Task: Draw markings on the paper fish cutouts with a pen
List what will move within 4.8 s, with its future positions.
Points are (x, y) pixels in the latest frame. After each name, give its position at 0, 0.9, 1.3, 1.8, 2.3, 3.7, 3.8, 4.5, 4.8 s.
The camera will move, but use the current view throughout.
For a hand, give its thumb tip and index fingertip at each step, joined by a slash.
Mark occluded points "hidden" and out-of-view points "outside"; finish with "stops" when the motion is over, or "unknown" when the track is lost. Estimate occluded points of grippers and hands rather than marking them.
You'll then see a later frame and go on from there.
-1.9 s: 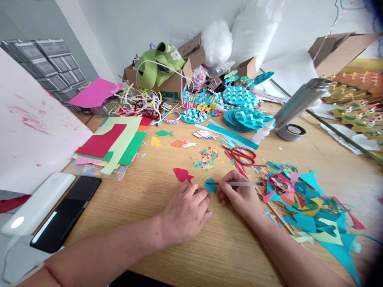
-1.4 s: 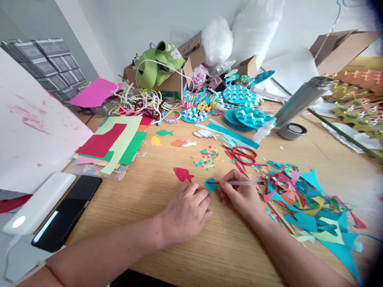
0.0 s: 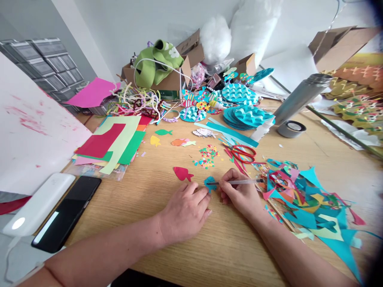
clear barrel pen: (235, 183) (235, 183) (235, 183) (243, 182) (230, 186) (234, 193) (231, 192) (235, 189) (235, 188)
red paper fish: (182, 173) (182, 173) (182, 173) (182, 173) (182, 173) (184, 172) (178, 165) (175, 166) (175, 166)
left hand: (212, 211)/(211, 198) (212, 211)/(211, 198) (212, 211)/(211, 198) (212, 211)/(211, 198) (212, 212)/(212, 200) (183, 180)/(190, 177) (180, 177)/(187, 171) (198, 199)/(206, 195) (197, 198)/(207, 191)
right hand: (215, 182)/(224, 185) (217, 184)/(225, 186) (217, 184)/(225, 185) (226, 174)/(227, 178) (218, 177)/(213, 174) (222, 186)/(217, 189) (222, 187)/(217, 190) (221, 181)/(217, 176) unknown

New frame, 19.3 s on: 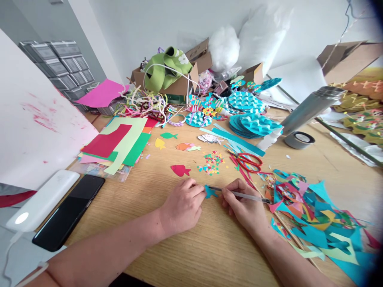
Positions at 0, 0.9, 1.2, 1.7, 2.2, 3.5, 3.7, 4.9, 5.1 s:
clear barrel pen: (239, 195) (239, 194) (240, 194) (240, 194) (240, 194) (235, 200) (235, 202) (237, 189) (241, 193)
right hand: (219, 187)/(226, 194) (219, 187)/(226, 195) (220, 186)/(227, 194) (220, 188)/(227, 195) (221, 188)/(227, 195) (221, 189)/(215, 189) (220, 190)/(215, 189) (220, 187)/(216, 184) (225, 186)/(218, 180)

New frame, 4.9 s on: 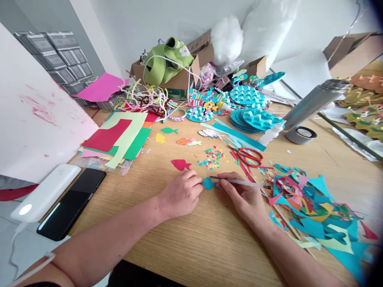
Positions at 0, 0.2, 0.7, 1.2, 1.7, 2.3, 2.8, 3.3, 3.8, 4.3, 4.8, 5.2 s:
clear barrel pen: (237, 182) (241, 186) (230, 190) (239, 183) stops
left hand: (196, 192)/(204, 192) (197, 193)/(209, 192) (202, 199)/(213, 198) (202, 198)/(213, 189) stops
right hand: (220, 180)/(216, 178) (225, 179)/(219, 173) (219, 183)/(209, 178) (225, 176)/(225, 178) (222, 180)/(230, 183) stops

